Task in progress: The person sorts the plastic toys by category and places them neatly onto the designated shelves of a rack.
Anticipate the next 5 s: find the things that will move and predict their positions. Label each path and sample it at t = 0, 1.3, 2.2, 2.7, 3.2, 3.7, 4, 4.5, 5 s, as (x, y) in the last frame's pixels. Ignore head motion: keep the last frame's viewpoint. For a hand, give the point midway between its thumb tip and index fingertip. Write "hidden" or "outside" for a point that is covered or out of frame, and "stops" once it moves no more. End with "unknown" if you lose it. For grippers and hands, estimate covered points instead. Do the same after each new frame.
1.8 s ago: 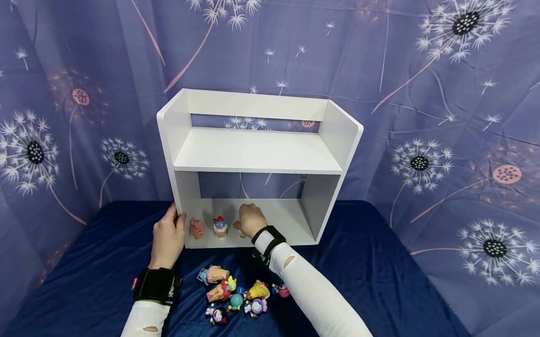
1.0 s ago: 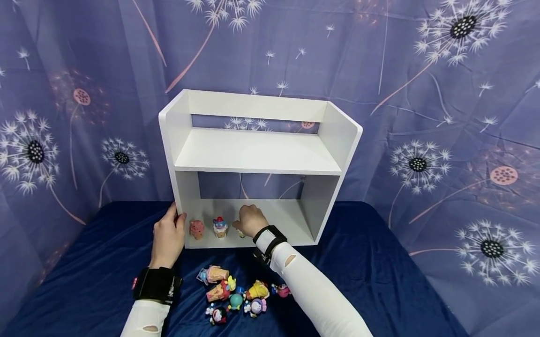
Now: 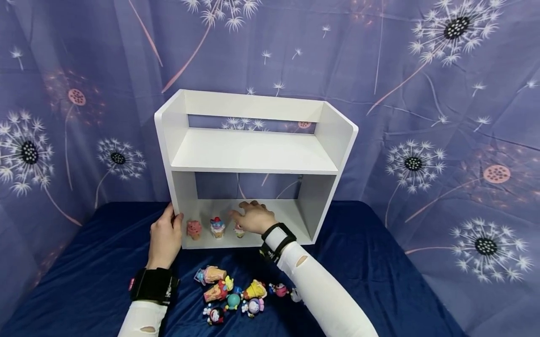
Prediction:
white ice cream toy with yellow cone: (255, 290) (255, 290) (255, 290) (255, 291) (255, 291) (254, 289) (255, 283) (257, 270) (264, 257)
right hand: (237, 207) (257, 235) (261, 290) (260, 294) (258, 293) (256, 291) (257, 284) (260, 274) (266, 263)

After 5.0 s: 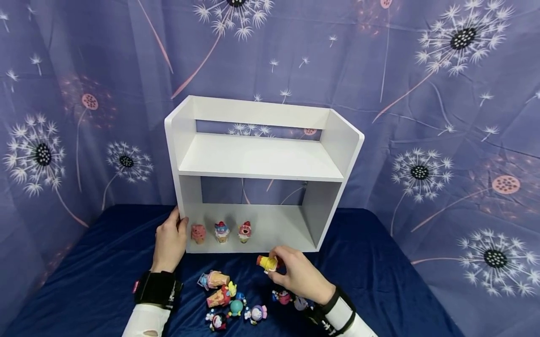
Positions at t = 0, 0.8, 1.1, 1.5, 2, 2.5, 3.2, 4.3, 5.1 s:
white ice cream toy with yellow cone: (268, 263) (275, 250) (278, 242) (275, 237) (275, 239) (273, 240) (270, 236) stops
right hand: (270, 269) (277, 255) (281, 244) (277, 239) (274, 236) (272, 238) (271, 233) stops

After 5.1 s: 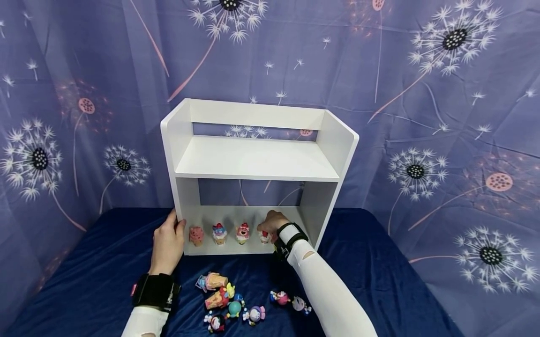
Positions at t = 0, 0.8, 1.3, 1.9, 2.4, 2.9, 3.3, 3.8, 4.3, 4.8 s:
yellow and red ice cream toy: (220, 297) (220, 297) (220, 297) (220, 297) (220, 297) (220, 297) (219, 297) (219, 297) (218, 294) (221, 281)
right hand: (265, 232) (263, 210) (264, 207) (251, 228) (238, 253) (228, 277) (224, 293) (221, 299) (219, 299) (222, 287)

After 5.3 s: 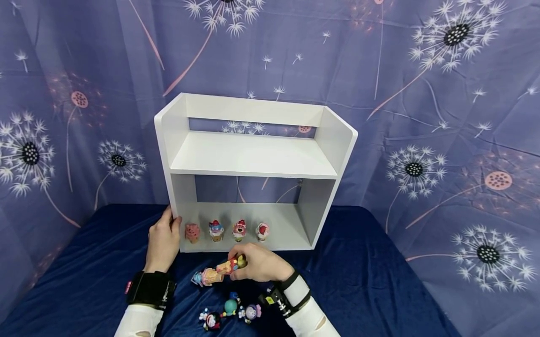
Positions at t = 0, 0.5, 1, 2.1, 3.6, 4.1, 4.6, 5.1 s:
yellow and red ice cream toy: (231, 265) (263, 242) (282, 233) stops
right hand: (231, 270) (261, 249) (280, 236) (284, 233) (284, 236) (283, 236) (280, 231) (273, 226)

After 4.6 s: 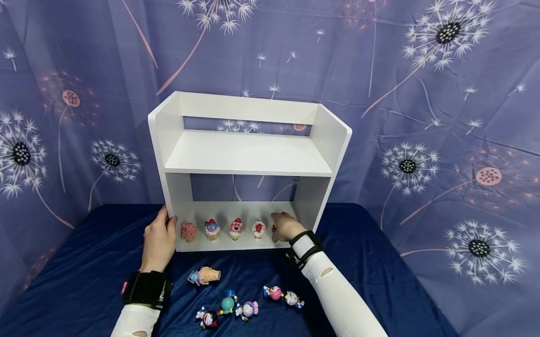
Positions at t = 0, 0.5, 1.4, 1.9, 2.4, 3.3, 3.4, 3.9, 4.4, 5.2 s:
blue-topped ice cream cone toy: (205, 276) (205, 276) (205, 276) (205, 276) (205, 276) (190, 275) (191, 277) (193, 280) (201, 273) (235, 250)
right hand: (276, 229) (269, 224) (241, 244) (218, 259) (200, 264) (191, 278) (192, 280) (195, 281) (202, 275) (234, 253)

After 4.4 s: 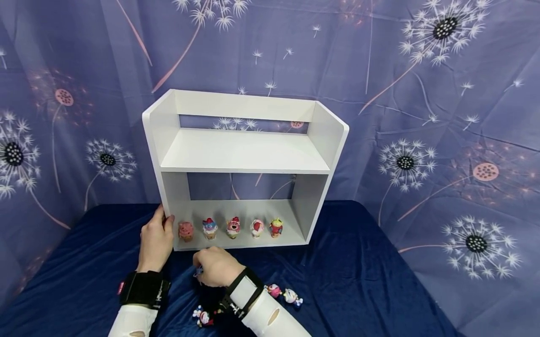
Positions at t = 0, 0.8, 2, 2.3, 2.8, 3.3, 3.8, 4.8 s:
blue-topped ice cream cone toy: (198, 272) (233, 249) (288, 230) (291, 229) stops
right hand: (200, 274) (231, 252) (289, 227) (292, 228) (296, 228) (296, 226) (295, 225) (292, 223)

